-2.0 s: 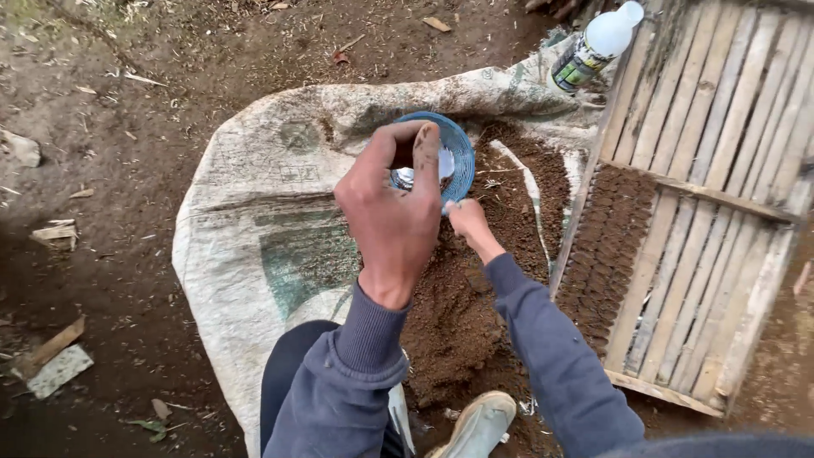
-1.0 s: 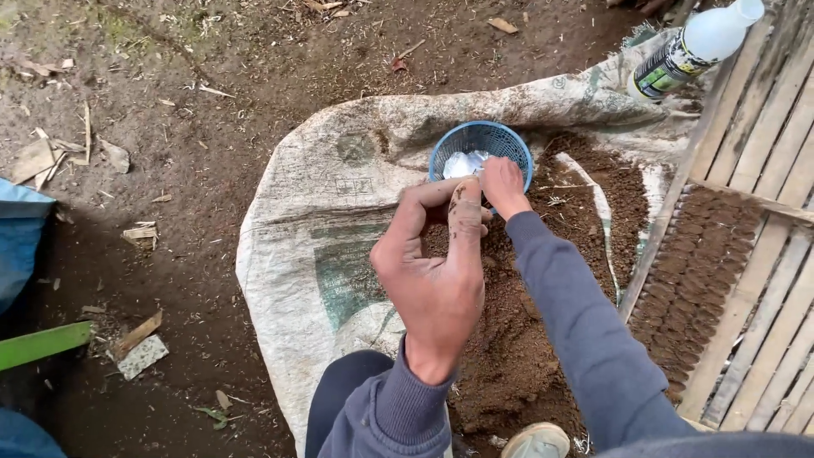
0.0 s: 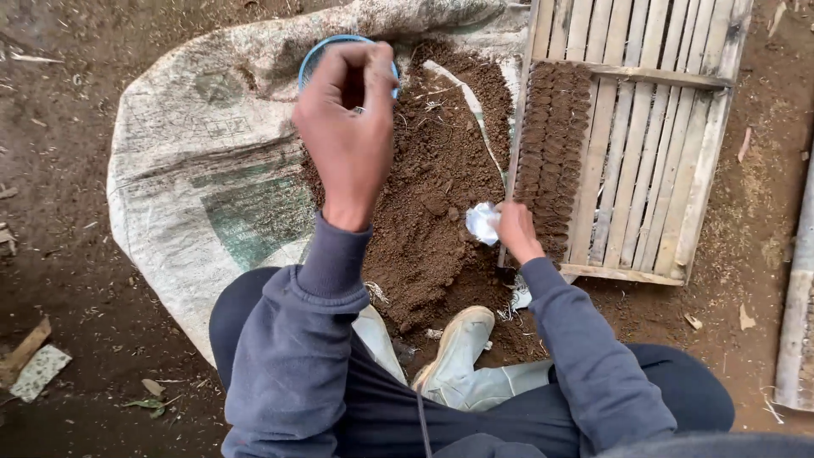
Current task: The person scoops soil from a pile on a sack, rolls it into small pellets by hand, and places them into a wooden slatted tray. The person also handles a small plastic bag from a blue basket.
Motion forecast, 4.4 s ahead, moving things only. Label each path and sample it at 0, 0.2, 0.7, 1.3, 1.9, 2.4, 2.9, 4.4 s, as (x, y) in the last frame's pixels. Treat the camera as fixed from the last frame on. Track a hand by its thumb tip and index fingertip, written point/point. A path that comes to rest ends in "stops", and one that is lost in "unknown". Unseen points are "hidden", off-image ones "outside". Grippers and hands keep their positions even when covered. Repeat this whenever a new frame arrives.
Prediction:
small clear plastic seedling bag: (369, 57) (419, 110) (479, 228) (487, 204) (427, 218) (430, 239) (476, 252) (473, 255)
left hand: (381, 53)/(387, 66) (422, 112)/(429, 118) (487, 228)/(480, 228) (475, 202)/(478, 201) (428, 225)/(431, 234) (434, 248)/(422, 237) (469, 248)/(472, 248) (465, 235)/(468, 235)
right hand: (499, 225)/(493, 212) (495, 216)/(503, 212) (499, 200)/(479, 197) (492, 204)/(495, 190) (427, 247)/(432, 215) (437, 241)/(433, 234) (484, 242)/(482, 242) (478, 241)/(472, 246)

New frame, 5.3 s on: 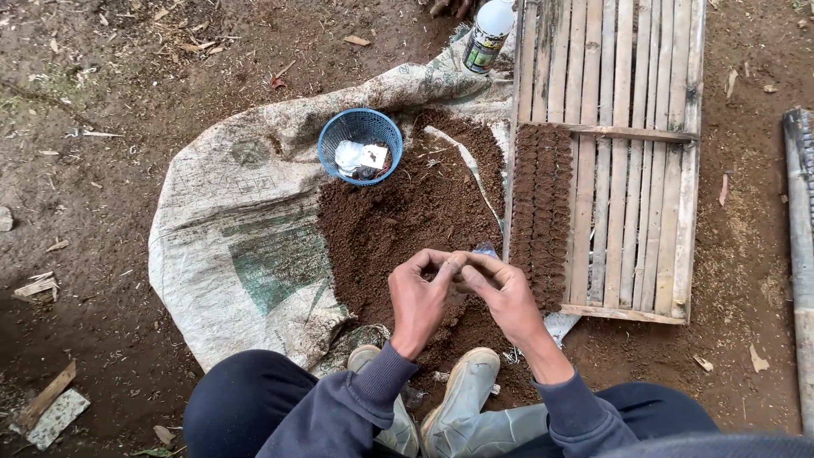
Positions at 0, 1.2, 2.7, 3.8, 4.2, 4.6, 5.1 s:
small clear plastic seedling bag: (460, 270) (476, 281) (473, 273) (467, 277) (470, 268) stops
left hand: (466, 259)/(463, 265) (461, 263)/(465, 268) (469, 271)/(473, 271) (458, 260)/(459, 264) (479, 278)/(468, 271) (466, 274)/(464, 278) (477, 273)/(464, 270)
right hand: (461, 268)/(452, 256) (503, 254)/(469, 266) (481, 262)/(479, 250) (479, 269)/(471, 267) stops

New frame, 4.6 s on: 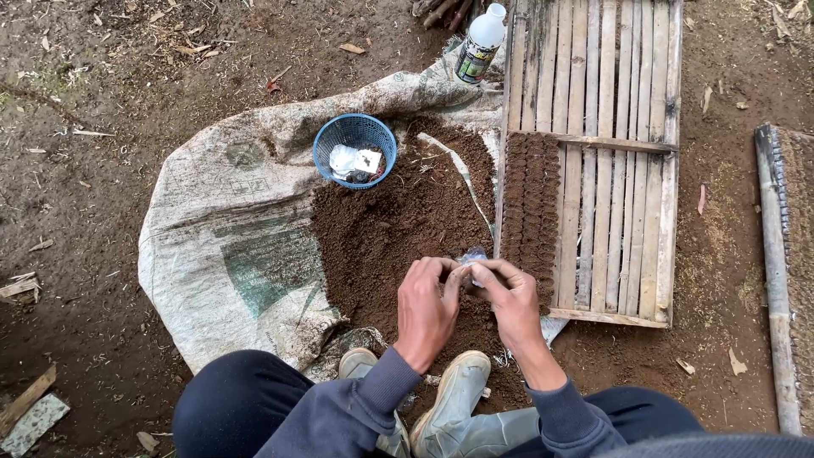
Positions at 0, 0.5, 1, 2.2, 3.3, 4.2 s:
small clear plastic seedling bag: (464, 267) (467, 263) (469, 262) (420, 250) (399, 260) (413, 276)
left hand: (459, 272)/(458, 276) (471, 270)/(458, 268) (464, 276)/(465, 268) (422, 266)/(412, 248) (402, 262)/(402, 255) (409, 277)/(414, 270)
right hand: (471, 265)/(467, 260) (472, 269)/(469, 261) (476, 267)/(478, 259) (397, 346)/(436, 306) (415, 279)/(412, 291) (449, 259)/(437, 265)

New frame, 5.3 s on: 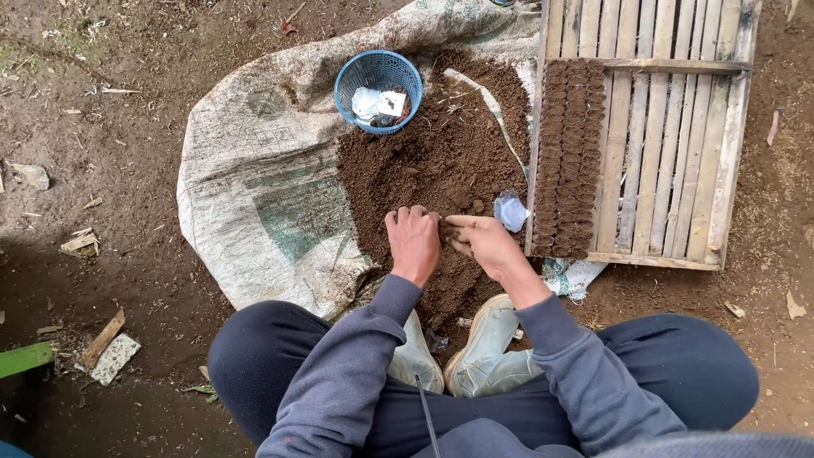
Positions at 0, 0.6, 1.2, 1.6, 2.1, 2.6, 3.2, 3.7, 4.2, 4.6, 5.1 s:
left hand: (429, 233)/(435, 228) (439, 227)/(445, 229) (430, 228)/(440, 218) (437, 230)/(445, 218) (444, 230)/(450, 217) (445, 236)/(452, 222) (449, 237)/(453, 238) (437, 240)/(447, 228) (445, 242)/(450, 233) (446, 235)/(451, 227) (446, 238)/(449, 222)
right hand: (457, 235)/(449, 218) (453, 229)/(452, 223) (465, 219)/(460, 211) (434, 280)/(455, 242) (442, 264)/(439, 246) (460, 217)/(473, 219) (461, 230)/(453, 232) (460, 225)/(455, 213) (447, 234)/(460, 224) (456, 238)/(457, 233) (472, 233)/(459, 214)

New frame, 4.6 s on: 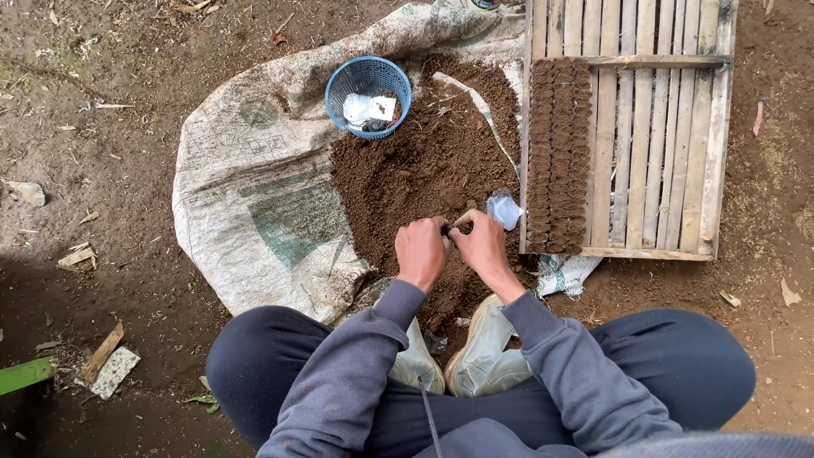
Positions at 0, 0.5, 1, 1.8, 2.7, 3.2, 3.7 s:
small clear plastic seedling bag: (449, 230) (449, 226) (451, 226) (456, 216) (461, 220) (475, 226) (475, 223)
left hand: (439, 235)/(445, 226) (440, 237)/(442, 221) (445, 235)/(450, 221) (435, 201)/(462, 209) (444, 208)/(468, 219) (457, 207)/(485, 221) (461, 208)/(486, 209)
right hand: (450, 237)/(450, 232) (464, 231)/(451, 212) (450, 227)/(457, 217) (460, 214)/(454, 202) (494, 224)/(464, 206) (478, 228)/(469, 212) (479, 209)/(469, 205)

